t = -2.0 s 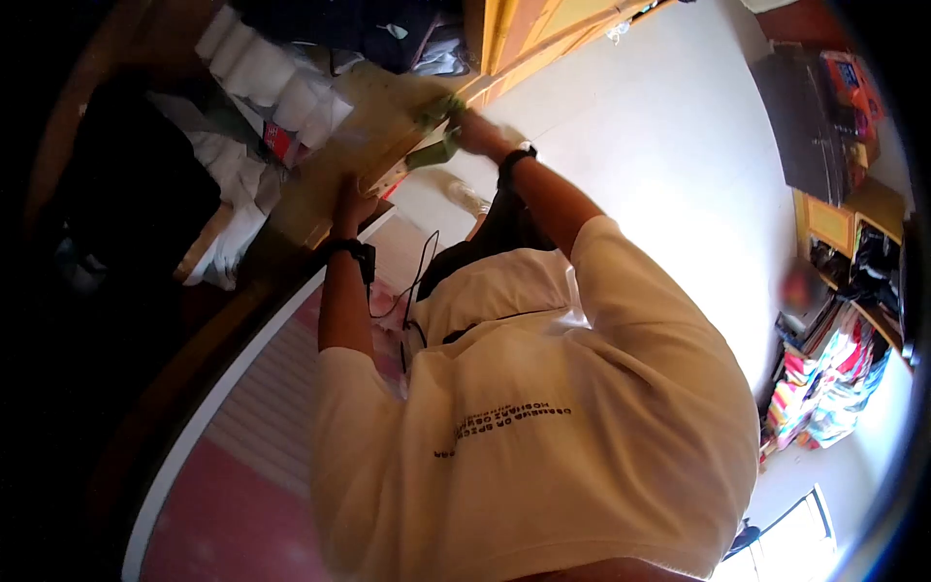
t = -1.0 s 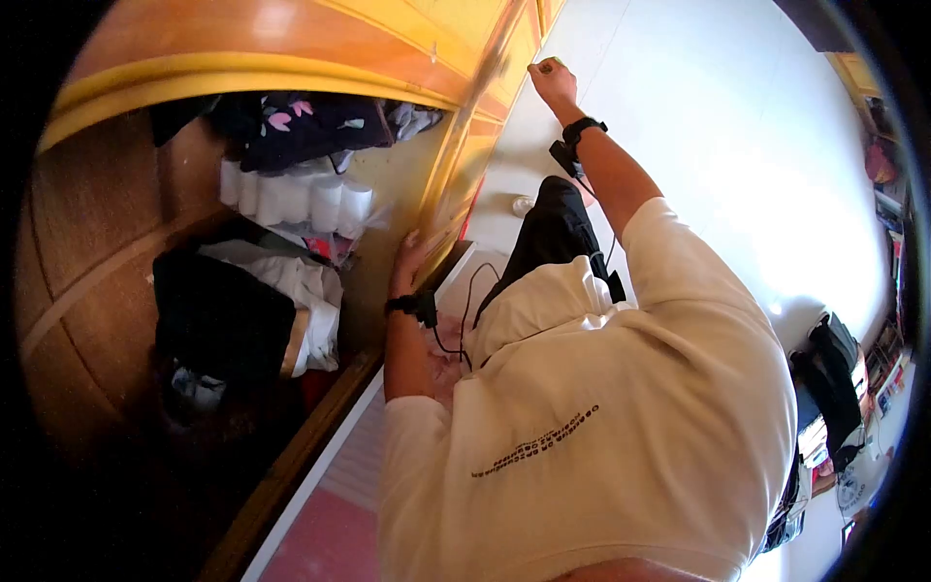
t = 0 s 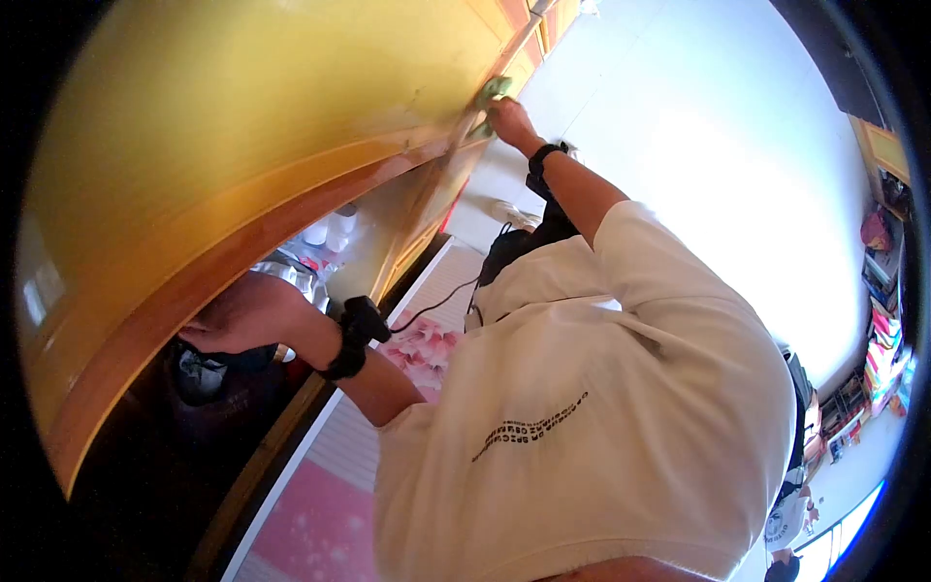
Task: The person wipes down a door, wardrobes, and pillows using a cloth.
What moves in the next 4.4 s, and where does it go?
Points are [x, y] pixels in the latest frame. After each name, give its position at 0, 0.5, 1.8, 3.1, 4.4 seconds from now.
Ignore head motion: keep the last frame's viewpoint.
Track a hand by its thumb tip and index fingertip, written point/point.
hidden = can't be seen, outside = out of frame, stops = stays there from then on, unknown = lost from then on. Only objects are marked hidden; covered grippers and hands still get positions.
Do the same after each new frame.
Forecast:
green cloth: [490, 102] [568, 40] [483, 150] [584, 57] [517, 53]
left hand: [177, 334]/[157, 290] [184, 304]/[161, 297] [182, 301]/[163, 265] [309, 352]/[287, 309] unknown
right hand: [490, 111]/[484, 105] [547, 43]/[552, 34] [483, 146]/[481, 140] [579, 58]/[590, 49] [538, 75]/[508, 61]

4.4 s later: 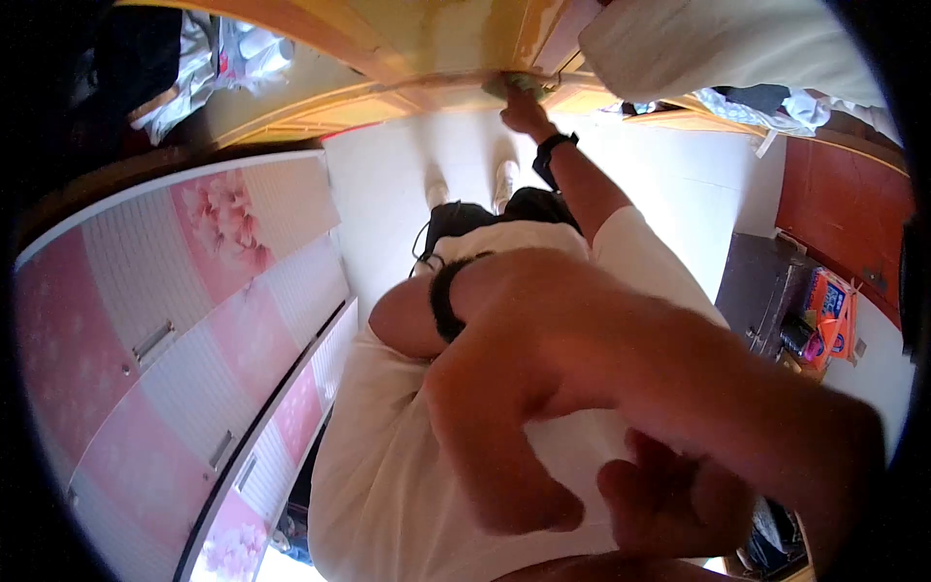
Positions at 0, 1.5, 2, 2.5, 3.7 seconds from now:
green cloth: [515, 86] hidden hidden [489, 117] [247, 25]

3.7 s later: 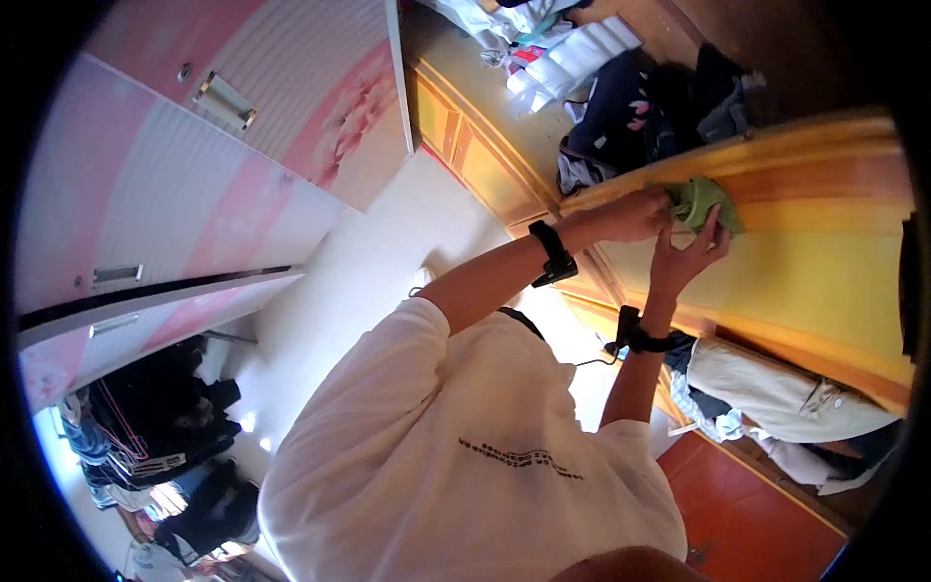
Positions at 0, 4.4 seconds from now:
green cloth: [701, 204] [424, 139]
left hand: [670, 218]/[673, 199] [201, 83]/[172, 83]
right hand: [680, 215]/[720, 202] [421, 135]/[418, 125]

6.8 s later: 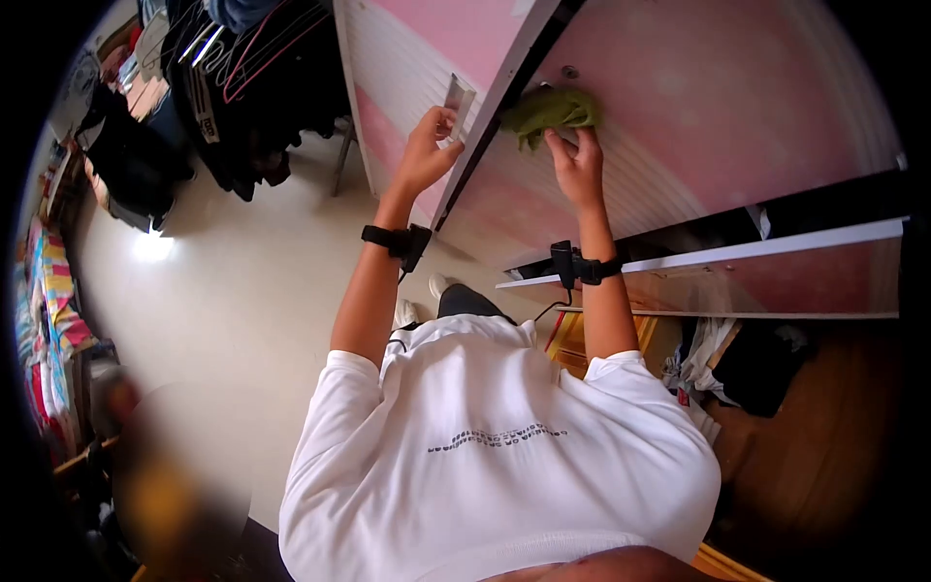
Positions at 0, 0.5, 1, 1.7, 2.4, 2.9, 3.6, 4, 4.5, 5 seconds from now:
green cloth: [550, 113] [476, 95] [475, 134] [460, 144] [463, 184] [241, 329] [96, 441] [92, 457] [69, 443] [53, 403]
pink floral wardrobe door: [422, 84] [405, 81] [414, 78] [402, 82] [404, 76] [404, 76] hidden hidden hidden hidden
left hand: [461, 143]/[455, 119] [425, 167]/[418, 142] [437, 172]/[425, 135] [425, 161]/[407, 134] [445, 221]/[436, 163] [256, 340]/[233, 315] [110, 444]/[101, 435] [105, 462]/[104, 464] [71, 443]/[66, 434] [56, 408]/[55, 405]
right hand: [552, 131]/[560, 113] [455, 115]/[459, 94] [447, 146]/[453, 133] [430, 166]/[427, 162] [446, 213]/[449, 184] [232, 335]/[229, 323] [82, 432]/[76, 437] [82, 456]/[79, 461] [64, 442]/[62, 437] [51, 402]/[48, 394]

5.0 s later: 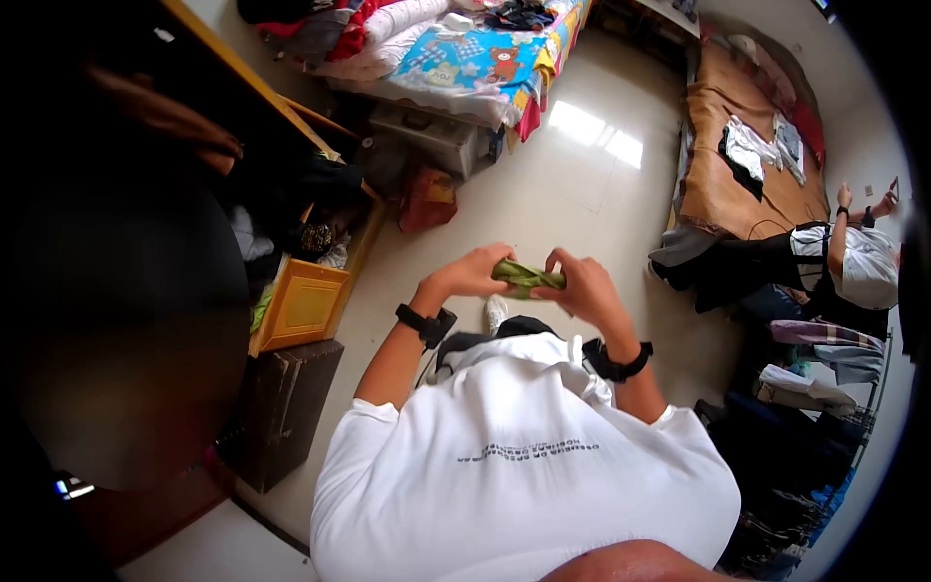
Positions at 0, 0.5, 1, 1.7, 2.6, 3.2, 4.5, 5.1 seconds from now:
green cloth: [527, 278] [492, 145] [509, 77] [560, 40] [602, 5] outside outside outside
left hand: [509, 282]/[510, 266] [464, 145]/[470, 136] [504, 80]/[507, 77] [522, 72]/[506, 55] [509, 73]/[496, 76] outside outside outside
right hand: [537, 287]/[550, 266] [520, 142]/[519, 138] [517, 69]/[517, 70] [562, 39]/[558, 38] outside/[599, 3] outside outside outside

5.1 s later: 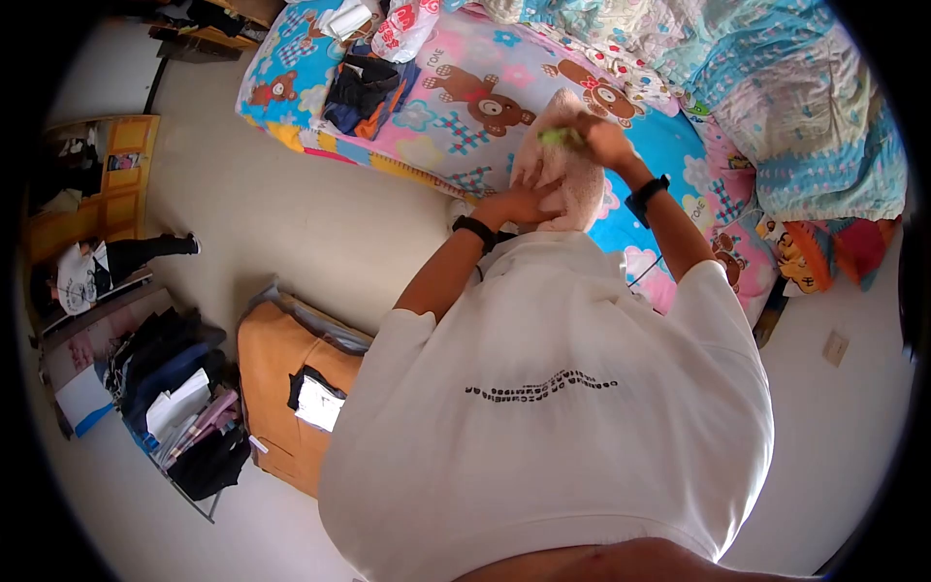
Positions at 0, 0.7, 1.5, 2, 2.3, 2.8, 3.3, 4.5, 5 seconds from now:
green cloth: [560, 138] [608, 158] [572, 182] [558, 187] [583, 213] [512, 187] [468, 210] [437, 255] [444, 258]
pink square pillow: [560, 167] [555, 148] [524, 174] [475, 157] [494, 139] [480, 161] [491, 177] [482, 90] [505, 150]
left hand: [561, 221]/[563, 180] [561, 204]/[559, 164] [519, 201]/[485, 156] [453, 216]/[442, 166] [449, 169]/[457, 147] [502, 209]/[502, 171] [458, 221]/[447, 193] [425, 258]/[407, 232] [413, 235]/[426, 227]
right hand: [573, 139]/[565, 126] [595, 151]/[599, 128] [561, 152]/[554, 169] [536, 146]/[523, 165] [568, 186]/[557, 181] [521, 194]/[514, 168] [509, 233]/[479, 190] [512, 128]/[507, 113] [523, 195]/[530, 190]

